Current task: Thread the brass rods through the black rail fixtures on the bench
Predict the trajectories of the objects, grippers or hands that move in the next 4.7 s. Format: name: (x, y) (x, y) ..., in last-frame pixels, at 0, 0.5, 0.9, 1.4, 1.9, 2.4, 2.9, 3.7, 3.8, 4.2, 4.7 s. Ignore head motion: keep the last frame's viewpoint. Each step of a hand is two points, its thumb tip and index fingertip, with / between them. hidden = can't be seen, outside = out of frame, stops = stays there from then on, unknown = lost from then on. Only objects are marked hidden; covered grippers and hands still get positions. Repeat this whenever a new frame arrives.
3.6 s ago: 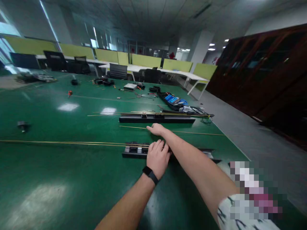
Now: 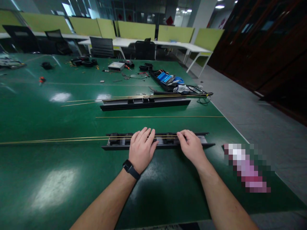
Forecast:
long thin brass rod: (87, 137) (90, 137) (90, 136) (92, 136) (94, 136) (94, 136) (95, 136) (96, 136) stops

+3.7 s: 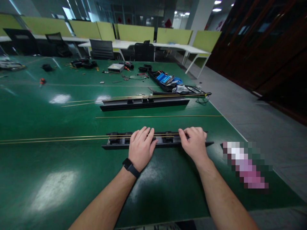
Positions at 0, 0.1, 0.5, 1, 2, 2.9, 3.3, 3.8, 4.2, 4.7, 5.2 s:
long thin brass rod: (96, 136) (97, 136) (96, 136) (97, 136) (99, 136) (99, 136) (101, 136) (102, 136) (104, 136) stops

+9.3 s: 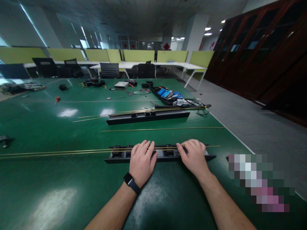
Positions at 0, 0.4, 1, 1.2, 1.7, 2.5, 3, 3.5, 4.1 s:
long thin brass rod: (110, 149) (110, 149) (110, 149) (110, 149) (111, 149) (114, 149) (117, 149) (119, 149) (120, 148)
right hand: (178, 145)/(181, 149) (178, 145)/(181, 150) (178, 145)/(181, 149) (178, 145)/(181, 149) (178, 145)/(181, 149) (184, 143)/(187, 150) (184, 143)/(186, 150) (182, 143)/(184, 149) (181, 144)/(184, 150)

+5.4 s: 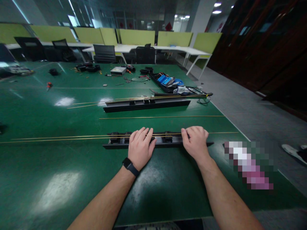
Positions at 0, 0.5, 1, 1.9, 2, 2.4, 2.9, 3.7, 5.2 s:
right hand: (183, 130)/(185, 137) (179, 131)/(181, 136) (177, 132)/(179, 136) (178, 132)/(180, 134) (178, 132)/(179, 134) (178, 131)/(179, 136) (176, 133)/(178, 136) (178, 132)/(179, 134) (180, 135)/(181, 126)

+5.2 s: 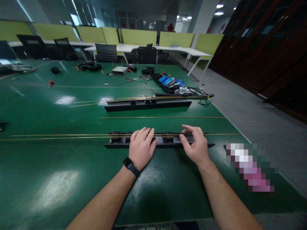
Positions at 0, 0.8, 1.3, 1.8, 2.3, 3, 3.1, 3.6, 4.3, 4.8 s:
right hand: (182, 136)/(183, 127) (207, 125)/(184, 122) (221, 125)/(181, 123) (224, 127)/(180, 124) (192, 129)/(188, 123) (179, 135)/(178, 136) (179, 134)/(177, 136) (179, 134)/(179, 135) (181, 134)/(181, 137) (182, 133)/(183, 139)

